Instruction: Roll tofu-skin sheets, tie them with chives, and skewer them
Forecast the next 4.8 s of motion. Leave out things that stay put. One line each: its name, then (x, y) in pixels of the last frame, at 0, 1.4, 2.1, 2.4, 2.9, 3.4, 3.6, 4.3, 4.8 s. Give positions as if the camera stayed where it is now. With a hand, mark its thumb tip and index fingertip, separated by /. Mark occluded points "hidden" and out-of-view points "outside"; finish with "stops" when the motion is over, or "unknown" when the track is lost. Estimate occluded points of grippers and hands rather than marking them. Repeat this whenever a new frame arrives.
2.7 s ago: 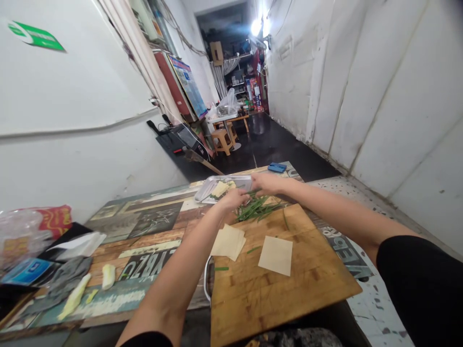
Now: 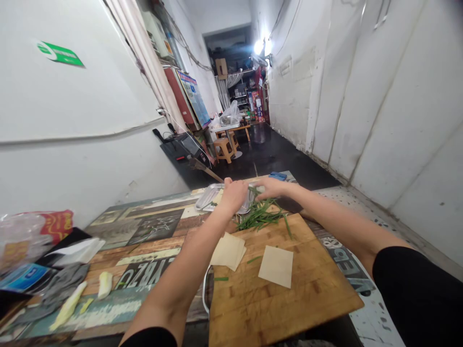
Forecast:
small bunch of green chives: hidden (250, 207) (254, 205) (255, 206) (252, 204) (256, 221) (268, 227) (278, 267) (282, 302)
left hand: (243, 188)/(246, 191) (252, 187)/(261, 196) (254, 206)/(252, 215) (255, 206)/(251, 215) (246, 201)/(248, 205) (257, 206)/(254, 212) (270, 222)/(269, 227) (276, 269)/(278, 264) (274, 312)/(284, 300)
right hand: (256, 199)/(252, 190) (250, 200)/(255, 201) (257, 195)/(262, 196) (261, 194)/(263, 196) (260, 204)/(260, 209) (260, 231)/(253, 219) (266, 233)/(260, 223) (283, 268)/(280, 274) (287, 305)/(285, 313)

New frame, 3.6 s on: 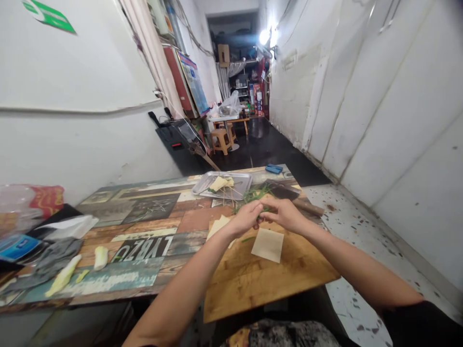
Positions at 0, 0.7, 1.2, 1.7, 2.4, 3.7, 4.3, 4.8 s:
small bunch of green chives: (263, 209) (270, 244) (272, 271) (267, 250) (267, 252) (267, 256) hidden hidden
left hand: (266, 205)/(265, 209) (269, 246)/(270, 242) (265, 278)/(274, 269) (259, 256)/(270, 252) (262, 260)/(271, 257) (264, 261)/(268, 260) (261, 263)/(272, 255) (266, 256)/(269, 261)
right hand: (261, 214)/(257, 205) (275, 245)/(271, 250) (277, 274)/(274, 280) (272, 259)/(272, 260) (271, 259)/(273, 264) (273, 259)/(278, 268) (274, 252)/(274, 259) (271, 259)/(273, 263)

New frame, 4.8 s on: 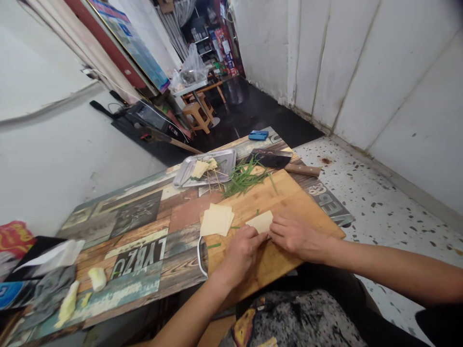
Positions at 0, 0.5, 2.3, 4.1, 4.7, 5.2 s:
left hand: (264, 237)/(269, 239) (262, 245)/(265, 238) (258, 243)/(263, 234) (258, 235)/(262, 237) (256, 243)/(262, 232) (258, 241)/(262, 233)
right hand: (270, 238)/(274, 240) (268, 234)/(274, 237) (262, 231)/(275, 236) stops

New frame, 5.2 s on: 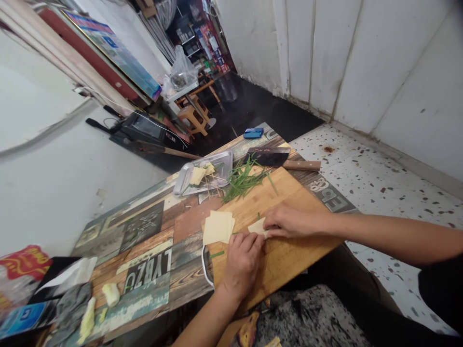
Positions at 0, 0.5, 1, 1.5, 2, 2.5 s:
square tofu-skin sheet: (258, 228) (258, 227) (258, 225) (257, 225) (258, 223) (259, 218)
left hand: (261, 246)/(265, 237) (261, 238)/(263, 237) (261, 239)/(263, 238) (261, 240)/(264, 232) (261, 233)/(263, 225) (259, 227)/(260, 220)
right hand: (267, 236)/(272, 236) (266, 232)/(277, 236) (264, 232)/(271, 233) (262, 229)/(271, 230) (256, 226)/(270, 228) (259, 223)/(269, 223)

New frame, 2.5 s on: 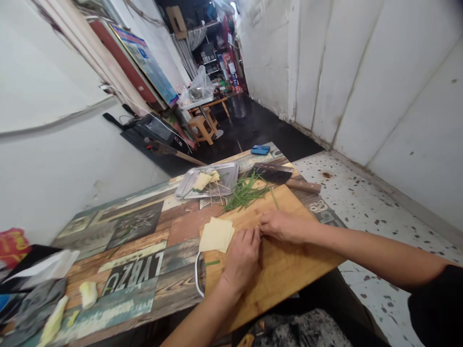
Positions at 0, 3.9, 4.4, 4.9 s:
left hand: (258, 239)/(260, 233) outside unknown

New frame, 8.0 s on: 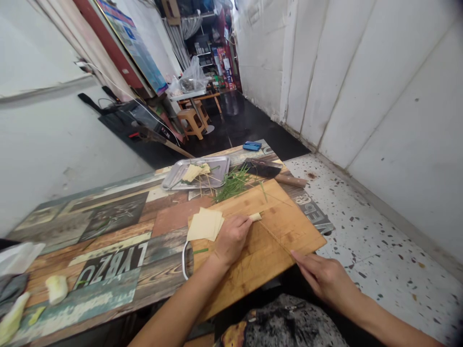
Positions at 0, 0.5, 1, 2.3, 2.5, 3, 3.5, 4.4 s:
square tofu-skin sheet: (254, 217) (253, 218) (251, 216) (243, 208) stops
square tofu-skin sheet: (204, 226) (204, 226) (204, 226) (199, 226) (198, 225) (201, 212) (239, 246) (247, 246)
thin bamboo skewer: (278, 241) (276, 242) (270, 237) (276, 216) stops
left hand: (251, 224)/(255, 222) (252, 224)/(256, 221) (251, 223)/(256, 219) (210, 261)/(215, 254) (193, 276)/(199, 265) (202, 264)/(205, 255) (219, 266)/(225, 251) (233, 276)/(236, 263)
right hand: (303, 264)/(290, 253) (298, 262)/(285, 252) (284, 248)/(276, 241) (211, 230)/(215, 232) (207, 228)/(214, 233) (210, 204)/(211, 210) (255, 275)/(251, 263) (268, 272)/(259, 264)

